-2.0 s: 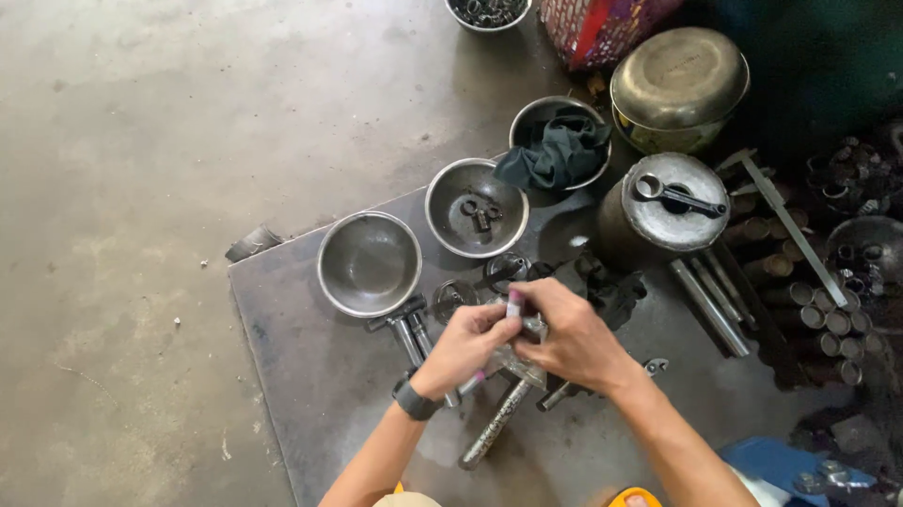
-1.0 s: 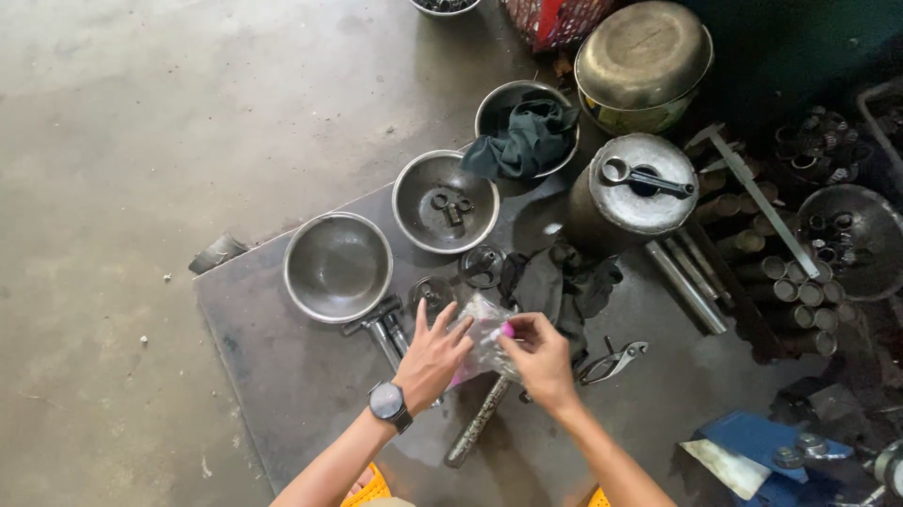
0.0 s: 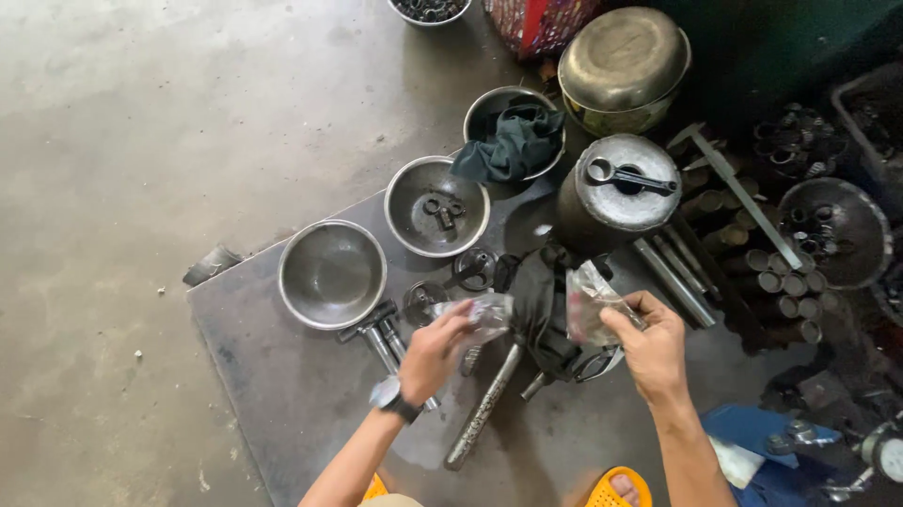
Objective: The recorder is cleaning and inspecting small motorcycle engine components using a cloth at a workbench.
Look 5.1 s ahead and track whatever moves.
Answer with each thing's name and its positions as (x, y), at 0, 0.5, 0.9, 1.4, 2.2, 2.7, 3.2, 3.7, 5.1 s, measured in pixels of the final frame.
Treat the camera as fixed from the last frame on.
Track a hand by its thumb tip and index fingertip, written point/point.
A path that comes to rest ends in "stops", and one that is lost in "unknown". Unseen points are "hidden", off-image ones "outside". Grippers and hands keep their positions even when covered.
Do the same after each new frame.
clear plastic bag of three capped tubes: (594, 306) (526, 305) (505, 297) (460, 287) (476, 337) (472, 350) (475, 331) (464, 345) (459, 351)
clear plastic bag of magenta-capped tubes: (478, 318) hidden hidden hidden hidden hidden hidden (507, 301) (507, 301)
left hand: (461, 337)/(468, 324) (491, 331)/(503, 300) (473, 324)/(479, 301) (456, 329)/(458, 303) (454, 326)/(457, 332) (459, 341)/(464, 334) (481, 341)/(488, 320) (460, 339)/(474, 321) (463, 336)/(477, 320)
right hand: (602, 313)/(605, 310) (601, 287)/(594, 275) (508, 329)/(509, 303) (501, 333)/(497, 310) (506, 323)/(512, 287) (500, 317)/(499, 305) (506, 316)/(498, 310) (493, 351)/(493, 338) (500, 347)/(502, 340)

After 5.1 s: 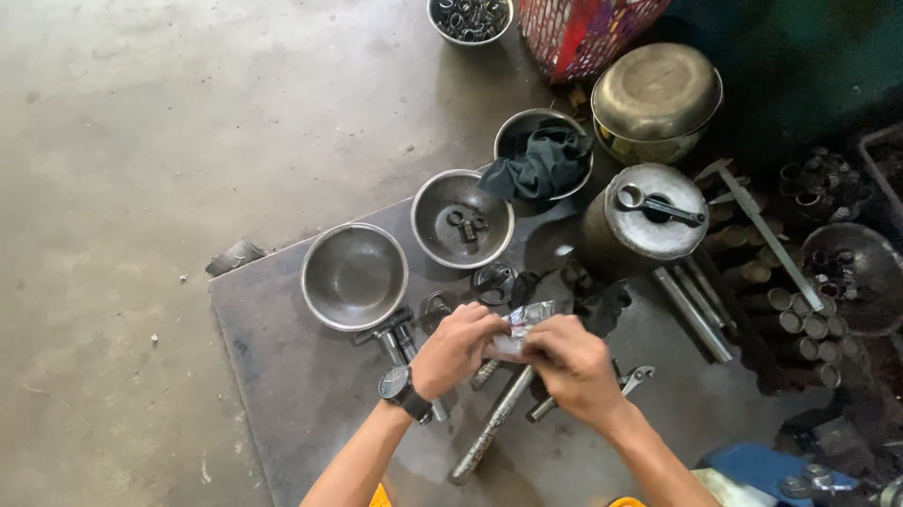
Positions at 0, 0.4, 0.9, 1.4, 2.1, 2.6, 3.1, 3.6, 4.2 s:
clear plastic bag of three capped tubes: (508, 344) (529, 353) (531, 357) (534, 363) (536, 339) (483, 302) (500, 307) (496, 314) (504, 317)
left hand: (488, 342)/(503, 328) (506, 340)/(513, 339) (495, 347)/(512, 327) (507, 346)/(520, 330) (508, 335)/(521, 324) (462, 293)/(472, 284) (495, 328)/(500, 303) (466, 303)/(483, 281) (461, 297)/(481, 282)
right hand: (526, 355)/(528, 348) (538, 343)/(538, 333) (537, 362)/(539, 355) (535, 350)/(535, 343) (546, 341)/(549, 324) (522, 361)/(515, 336) (536, 346)/(528, 349) (538, 343)/(531, 333) (559, 344)/(549, 338)

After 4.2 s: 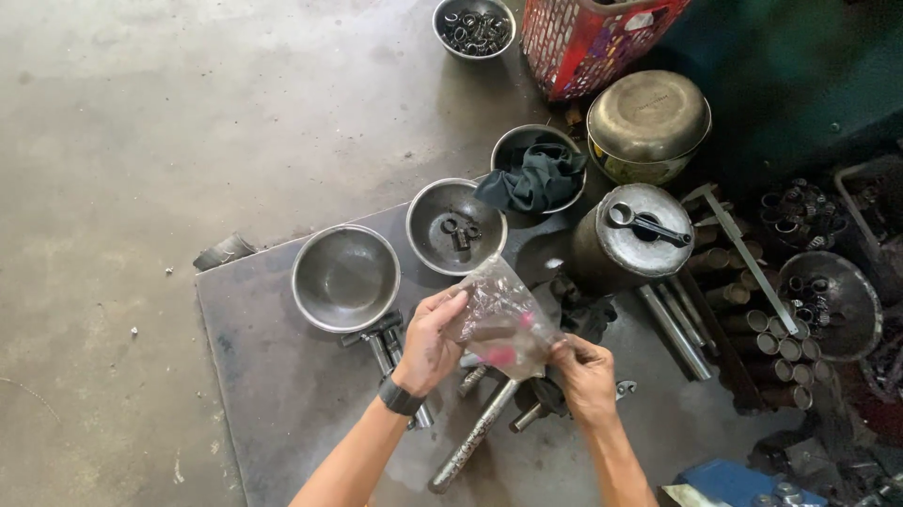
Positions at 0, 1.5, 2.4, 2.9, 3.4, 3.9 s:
clear plastic bag of three capped tubes: (501, 318) (507, 355) (509, 370) (478, 369) hidden hidden
small translucent plastic tube: hidden (497, 334) (517, 344) (435, 291) (485, 334) (481, 291)
pink tube cap: hidden (511, 333) (504, 328) (426, 271) (508, 336) hidden
left hand: (460, 296)/(481, 281) (489, 345)/(504, 314) (504, 351)/(515, 316) (432, 280)/(443, 260) (491, 341)/(493, 318) (489, 292)/(501, 297)
right hand: (553, 347)/(543, 342) (529, 371)/(519, 361) (515, 372)/(506, 363) (484, 374)/(476, 361) (517, 335)/(507, 317) (497, 326)/(487, 312)

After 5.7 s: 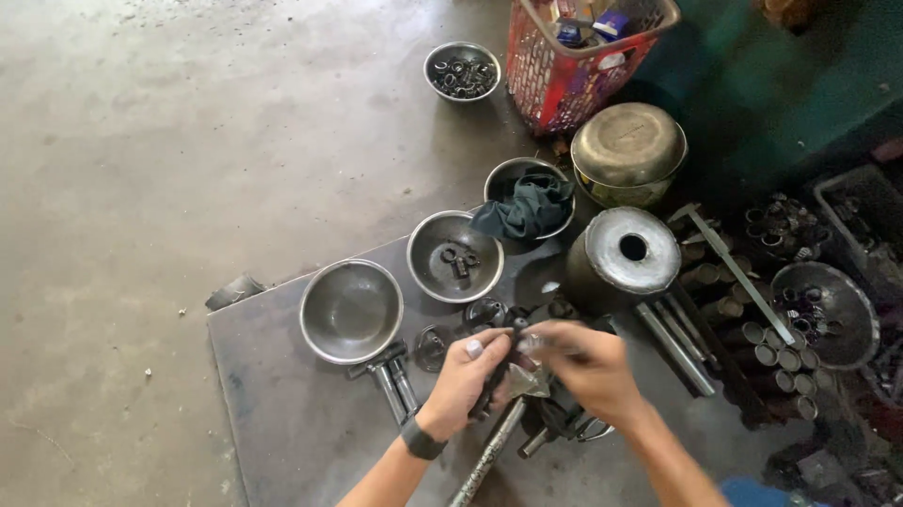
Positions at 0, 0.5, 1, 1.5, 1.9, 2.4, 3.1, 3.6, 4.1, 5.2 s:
small translucent plastic tube: (473, 348) (450, 358) (451, 370) (450, 373) (454, 375) (461, 381) (504, 432) (478, 393) (491, 409) (493, 416)
dark steel connecting rod: (498, 369) (474, 375) (480, 383) (480, 387) (484, 387) (493, 381) (517, 397) hidden hidden (506, 391)
shiny steel piston pin: (529, 344) (540, 373) (518, 358) (516, 359) (514, 358) (514, 360) (524, 366) (508, 370) (511, 361) (519, 364)
left hand: (497, 337)/(518, 338) (476, 338)/(498, 333) (480, 353)/(501, 349) (480, 357)/(497, 352) (484, 359)/(496, 361) (491, 363)/(503, 367) (526, 402)/(525, 385) (504, 379)/(506, 363) (518, 392)/(517, 376) (515, 396)/(518, 382)
right hand: (528, 374)/(525, 354) (539, 395)/(533, 371) (522, 368)/(528, 350) (518, 370)/(523, 350) (518, 370)/(519, 352) (515, 367)/(516, 352) (533, 398)/(520, 345) (506, 391)/(499, 346) (514, 380)/(507, 348) (520, 387)/(514, 335)

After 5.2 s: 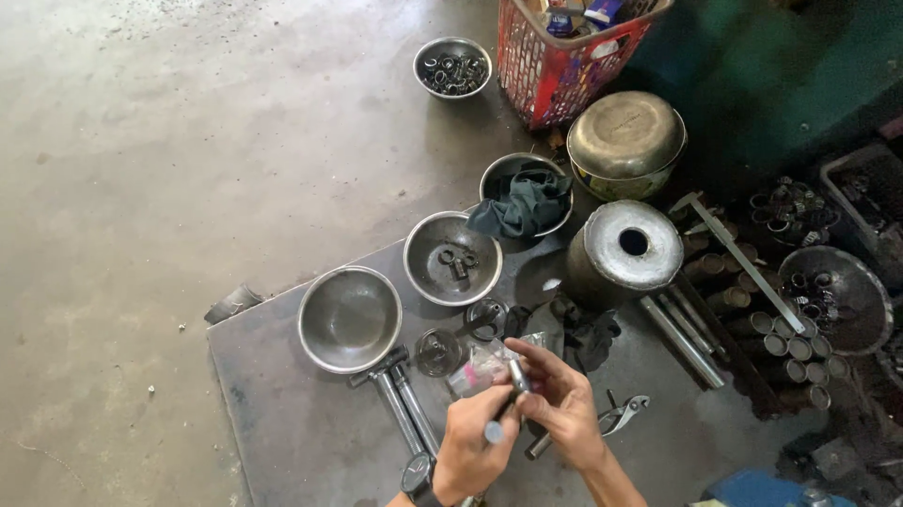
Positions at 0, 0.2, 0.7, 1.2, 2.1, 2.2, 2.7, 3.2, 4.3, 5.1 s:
small translucent plastic tube: (494, 431) (472, 405) (476, 420) (363, 386) (448, 343) (456, 339) (490, 322) (489, 344) (506, 366) (504, 360)
pink tube cap: hidden hidden hidden hidden hidden hidden hidden (569, 323) (525, 352) (509, 347)
dark steel connecting rod: (506, 404) (506, 393) (495, 405) (396, 382) (647, 247) stops
shiny steel piston pin: (518, 376) (516, 369) (512, 384) (647, 353) (688, 373) (669, 363) (558, 329) hidden hidden hidden
left hand: (515, 409)/(517, 395) (507, 393)/(517, 391) (478, 382)/(506, 414) (410, 374)/(440, 375) (642, 263)/(645, 240) (605, 268)/(592, 249) (476, 334)/(481, 317) (485, 362)/(487, 341) (498, 382)/(506, 358) (502, 373)/(512, 366)
right hand: (520, 401)/(511, 345) (520, 388)/(512, 354) (518, 392)/(513, 374) (633, 353)/(625, 351) (690, 367)/(685, 361) (676, 362)/(669, 354) (571, 339)/(575, 324) (556, 327)/(554, 302) (534, 363)/(526, 339) (500, 382)/(509, 333)

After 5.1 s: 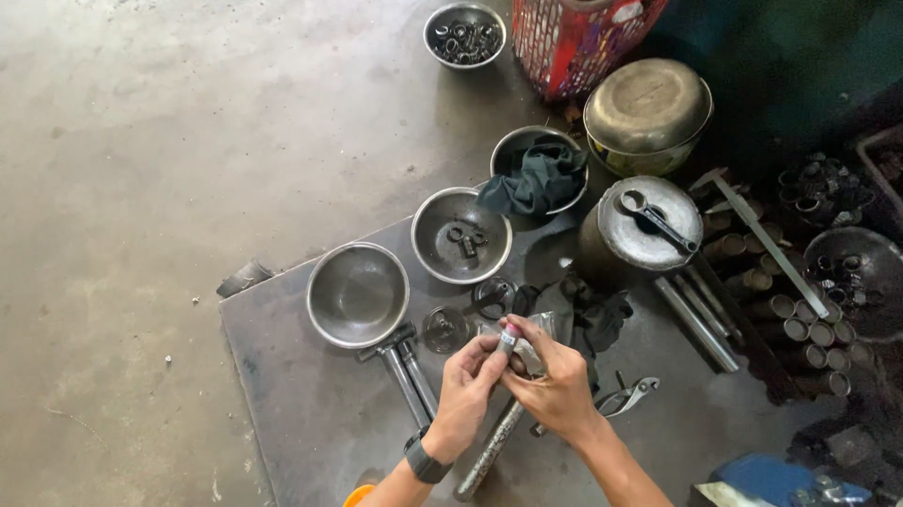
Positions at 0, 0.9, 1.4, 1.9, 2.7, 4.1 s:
clear plastic bag of three capped tubes: hidden (520, 358) (502, 374) (495, 375) (497, 392) hidden
small translucent plastic tube: (506, 342) (572, 349) (540, 359) hidden hidden hidden
pink tube cap: (512, 330) (571, 345) (550, 354) hidden hidden hidden
left hand: (505, 356)/(516, 349) (506, 356)/(521, 340) (495, 346)/(501, 343) (508, 378)/(507, 378) (489, 384)/(490, 383) (521, 388)/(519, 345)
right hand: (502, 365)/(511, 315) (568, 352)/(575, 336) (540, 366)/(543, 350) (503, 391)/(521, 392) (513, 390)/(517, 378) (536, 383)/(533, 349)

